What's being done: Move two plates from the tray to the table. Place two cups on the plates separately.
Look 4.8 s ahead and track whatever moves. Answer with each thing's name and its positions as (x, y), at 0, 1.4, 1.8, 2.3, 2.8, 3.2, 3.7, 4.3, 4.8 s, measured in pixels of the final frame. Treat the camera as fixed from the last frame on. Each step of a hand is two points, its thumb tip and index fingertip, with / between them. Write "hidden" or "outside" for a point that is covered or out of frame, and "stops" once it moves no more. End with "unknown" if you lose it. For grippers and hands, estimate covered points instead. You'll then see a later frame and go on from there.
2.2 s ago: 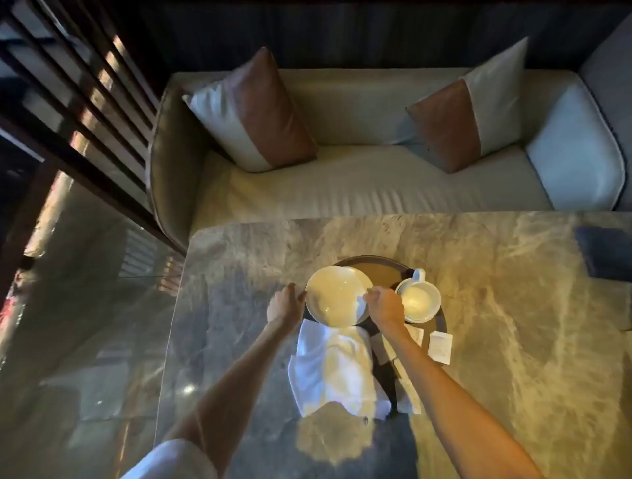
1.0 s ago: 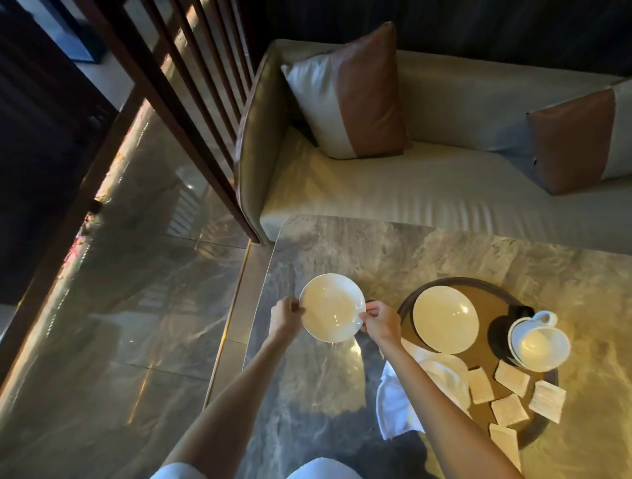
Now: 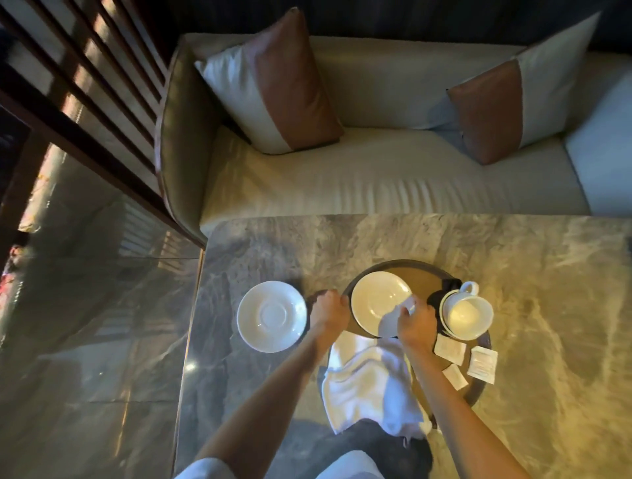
white saucer: (382, 303) (269, 416) stops
white cup: (469, 316) (469, 316) (469, 316) (469, 316) (469, 316) (470, 316) (476, 317) (354, 331) (272, 329)
left hand: (341, 298)/(338, 305) (233, 433)/(236, 426) (235, 435)/(236, 439) (226, 421)/(226, 436) (379, 327)/(382, 329) (458, 315)/(447, 306) (458, 314)/(454, 310) (331, 327)/(330, 321) (256, 335)/(255, 320)
right hand: (404, 308)/(412, 303) (306, 418)/(305, 408) (305, 417)/(307, 409) (311, 417)/(314, 409) (485, 332)/(478, 328) (481, 320)/(481, 310) (494, 320)/(486, 313) (374, 333)/(371, 337) (286, 337)/(290, 320)

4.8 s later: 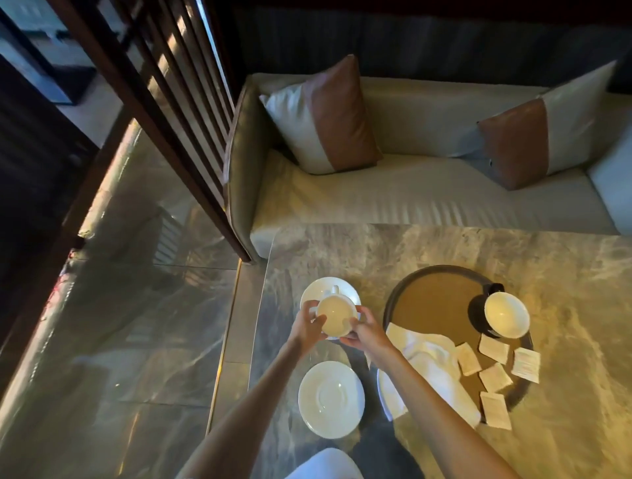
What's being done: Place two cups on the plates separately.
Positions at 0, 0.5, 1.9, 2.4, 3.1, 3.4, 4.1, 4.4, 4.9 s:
black cup with white interior: (506, 315) (506, 315) (502, 314) (504, 315) (383, 357) (341, 395) (334, 407) stops
left hand: (322, 318)/(319, 307) (316, 312)/(315, 300) (482, 313)/(475, 309) (499, 321)/(495, 306) (369, 370)/(374, 347) (325, 415)/(322, 387) (315, 427)/(315, 398) (315, 425)/(313, 397) (312, 411)/(303, 401)
right hand: (348, 322)/(350, 309) (342, 310)/(343, 300) (531, 321)/(529, 315) (523, 332)/(514, 315) (403, 376)/(398, 353) (357, 414)/(356, 392) (350, 426)/(353, 398) (350, 427)/(354, 398) (356, 406)/(361, 399)

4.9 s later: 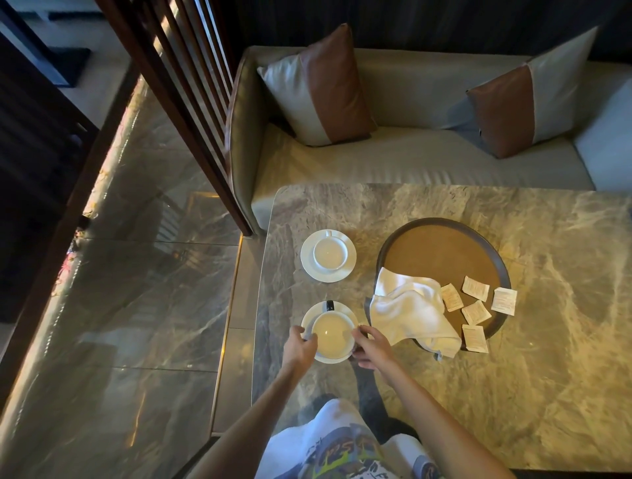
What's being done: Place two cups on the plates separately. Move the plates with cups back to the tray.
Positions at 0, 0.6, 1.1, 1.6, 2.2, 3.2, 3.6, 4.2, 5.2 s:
white saucer: (330, 332) (330, 332) (329, 323) (399, 272) (416, 252) stops
black cup with white interior: (332, 335) (332, 334) (330, 325) (405, 272) (423, 248) stops
left hand: (314, 336)/(305, 331) (316, 329)/(310, 329) (312, 319)/(308, 323) (388, 264)/(379, 272) (409, 244)/(393, 249) (411, 248)/(393, 250) (396, 233)/(399, 233) (320, 245)/(307, 247) (317, 251)/(314, 256)
right hand: (352, 332)/(356, 329) (352, 331)/(360, 327) (353, 324)/(350, 320) (430, 271)/(425, 276) (445, 247)/(440, 249) (445, 250)/(442, 253) (461, 235)/(458, 239) (346, 242)/(357, 239) (344, 252)/(346, 250)

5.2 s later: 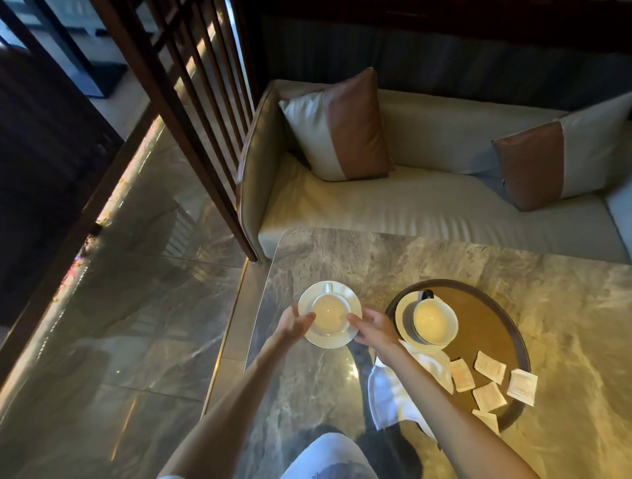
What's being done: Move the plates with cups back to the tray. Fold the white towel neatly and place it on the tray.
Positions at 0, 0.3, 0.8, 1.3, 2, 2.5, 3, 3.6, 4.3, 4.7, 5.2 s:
white saucer: (330, 315) (375, 288) (496, 314) (488, 329) stops
white cup: (330, 313) (378, 290) (504, 313) (496, 327) (494, 329) stops
left hand: (316, 314)/(313, 315) (361, 291)/(357, 290) (492, 313)/(478, 312) (490, 323)/(470, 308) (483, 322)/(481, 318) (478, 324)/(474, 320) (477, 322)/(475, 320) (479, 321)/(478, 320) (490, 325)/(479, 319) (486, 347)/(486, 345) (397, 389)/(382, 379)
right hand: (346, 316)/(349, 312) (400, 293)/(400, 288) (536, 319)/(530, 319) (522, 331)/(518, 340) (521, 336)/(516, 334) (518, 336)/(510, 333) (520, 336)/(514, 335) (522, 334)/(516, 334) (521, 334)/(516, 335) (543, 360)/(537, 359) (458, 408)/(458, 400)

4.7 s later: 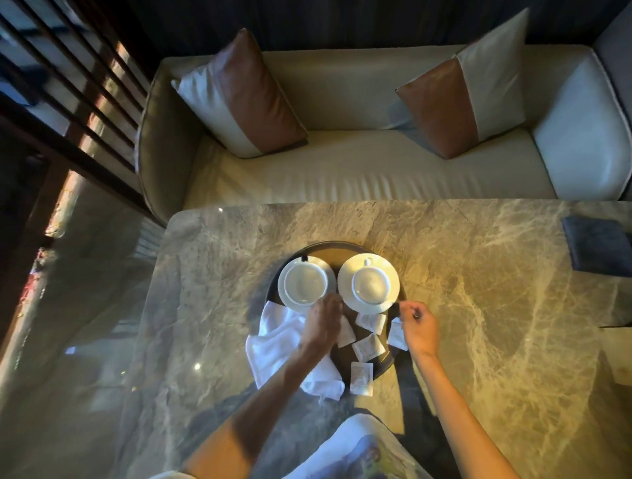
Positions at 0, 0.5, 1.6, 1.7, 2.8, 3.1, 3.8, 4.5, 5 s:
white towel: (288, 353) (291, 353) (220, 389) (238, 380) outside outside (623, 474) outside outside
left hand: (335, 302)/(341, 300) (262, 355)/(254, 347) (145, 346)/(134, 345) (128, 318)/(130, 320) outside unknown
right hand: (402, 306)/(398, 306) (318, 363)/(322, 356) (273, 387)/(310, 372) (325, 369)/(357, 370) outside unknown

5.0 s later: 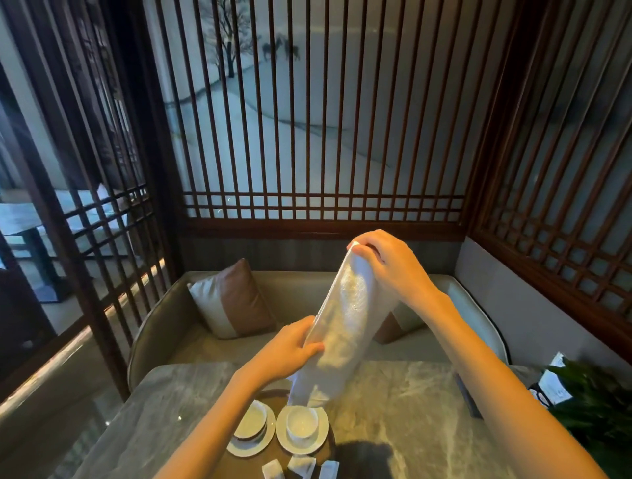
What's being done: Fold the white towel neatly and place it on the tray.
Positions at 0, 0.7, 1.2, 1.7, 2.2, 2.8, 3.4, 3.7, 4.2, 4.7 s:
white towel: (341, 326) (370, 308) (362, 330) (349, 363) (356, 365) (351, 370) (354, 366) (342, 348) (340, 349) (362, 336)
left hand: (325, 341)/(328, 329) (292, 291)/(299, 285) (302, 288)/(301, 296) (345, 314)/(351, 310) (353, 311)/(362, 309) (351, 315)/(357, 315) (346, 323)/(356, 301) (330, 308)/(336, 292) (314, 308)/(325, 298) (327, 292)/(336, 290)
right hand: (355, 246)/(350, 246) (445, 246)/(432, 243) (427, 283)/(420, 288) (359, 324)/(350, 317) (351, 319)/(356, 313) (348, 327)/(356, 323) (369, 325)/(370, 325) (380, 332)/(370, 313) (372, 334)/(389, 331) (401, 289)/(384, 285)

